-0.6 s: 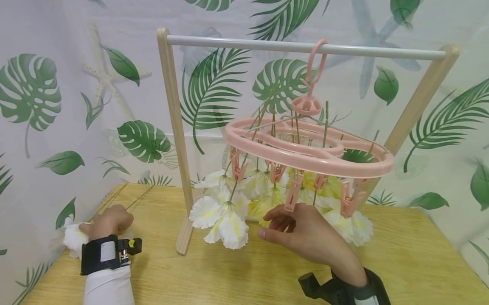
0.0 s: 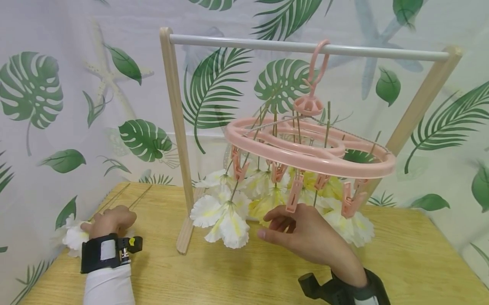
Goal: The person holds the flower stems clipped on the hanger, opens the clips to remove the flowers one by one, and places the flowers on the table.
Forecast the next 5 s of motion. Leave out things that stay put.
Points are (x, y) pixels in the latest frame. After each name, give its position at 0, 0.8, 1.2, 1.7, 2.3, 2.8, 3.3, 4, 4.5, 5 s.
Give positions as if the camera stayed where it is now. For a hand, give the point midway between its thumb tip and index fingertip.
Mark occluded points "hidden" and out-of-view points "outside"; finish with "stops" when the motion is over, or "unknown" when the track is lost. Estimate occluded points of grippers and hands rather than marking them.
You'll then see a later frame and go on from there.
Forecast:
white artificial flower with stem: (222, 217) (222, 217) (222, 217) (222, 217) (222, 217) (225, 227) (241, 237) (251, 244) (252, 244) (247, 244)
left hand: (145, 212) (170, 189) (201, 175) (234, 178) (247, 182) (251, 189) (259, 201) (269, 212) stops

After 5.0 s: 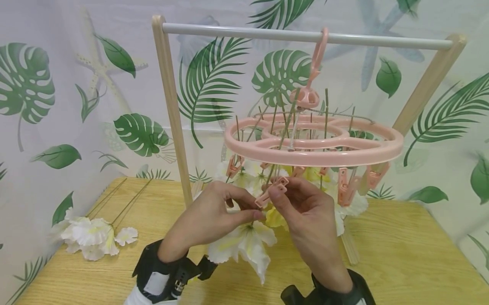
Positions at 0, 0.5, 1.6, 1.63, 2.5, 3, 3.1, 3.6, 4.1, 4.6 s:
white artificial flower with stem: (244, 241) (247, 242) (253, 243) (253, 243) (246, 246) (245, 248) (244, 248) (243, 251) (242, 257) (240, 259)
left hand: (269, 210) (270, 209) (269, 210) (269, 210) (265, 215) (263, 217) (262, 217) (260, 221) (257, 229) (254, 232)

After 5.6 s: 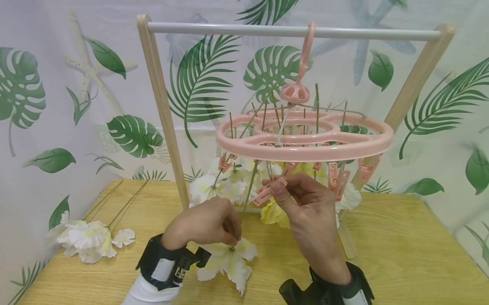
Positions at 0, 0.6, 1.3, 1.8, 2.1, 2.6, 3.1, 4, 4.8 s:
white artificial flower with stem: (230, 258) (225, 254) (208, 248) (200, 249) (199, 242) (193, 225) (181, 214) (177, 218) (179, 219)
left hand: (245, 235) (238, 231) (222, 221) (212, 215) (211, 205) (206, 180) (201, 170) (197, 171) (204, 171)
right hand: (277, 182) (276, 183) (274, 184) (273, 183) (274, 183) (273, 181) (270, 180) (268, 182) (265, 182)

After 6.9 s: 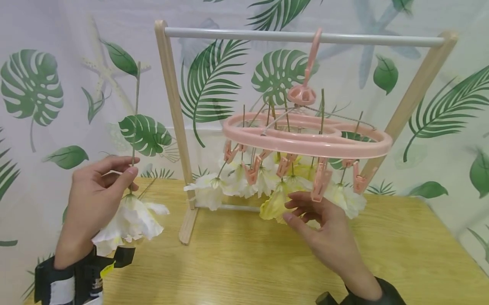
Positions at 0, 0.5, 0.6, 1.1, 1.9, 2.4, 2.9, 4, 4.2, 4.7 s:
white artificial flower with stem: (132, 220) (123, 226) (127, 227) (133, 228) (141, 234) (143, 236) (146, 241) (150, 246) (134, 244) (134, 244)
left hand: (155, 164) (153, 178) (155, 179) (154, 187) (159, 201) (161, 205) (161, 211) (166, 208) (169, 204) (177, 183)
right hand: (290, 201) (311, 193) (315, 192) (320, 189) (318, 189) (316, 189) (315, 190) (315, 191) (315, 191) (313, 200)

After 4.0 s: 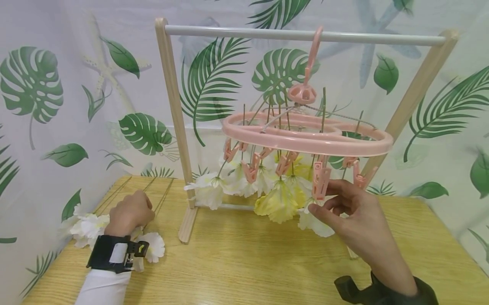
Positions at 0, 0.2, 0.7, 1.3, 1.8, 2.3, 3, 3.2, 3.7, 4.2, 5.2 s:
white artificial flower with stem: (149, 245) (133, 240) stops
white artificial flower with stem: (209, 189) (209, 189) (209, 189) (209, 189) (209, 189) (209, 189) (221, 200) (222, 203) (231, 214) (233, 218) (238, 224)
left hand: (166, 207) (168, 203) (176, 181) (216, 167) (229, 159) (235, 163) (241, 170) (241, 175) (248, 183) (251, 187) (255, 196)
right hand: (315, 190) (315, 190) (313, 199) (303, 211) (283, 220) (259, 213) (260, 210) (263, 206) (266, 195) (264, 189) (259, 171)

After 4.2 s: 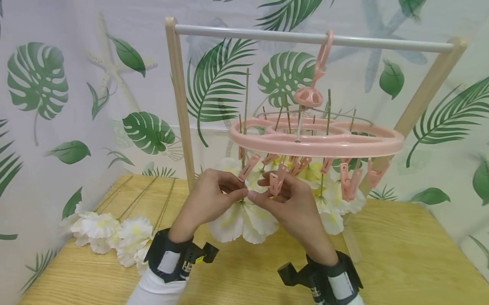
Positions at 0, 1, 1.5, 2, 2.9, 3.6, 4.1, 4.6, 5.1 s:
white artificial flower with stem: (244, 219) (249, 226) (253, 226) (253, 226) (252, 231) (247, 233) (237, 240) (223, 248) (201, 253)
left hand: (255, 189) (259, 198) (261, 196) (261, 196) (258, 200) (254, 201) (245, 206) (233, 212) (217, 219)
right hand: (268, 191) (263, 173) (267, 173) (268, 173) (270, 174) (271, 173) (271, 173) (273, 172) (274, 170)

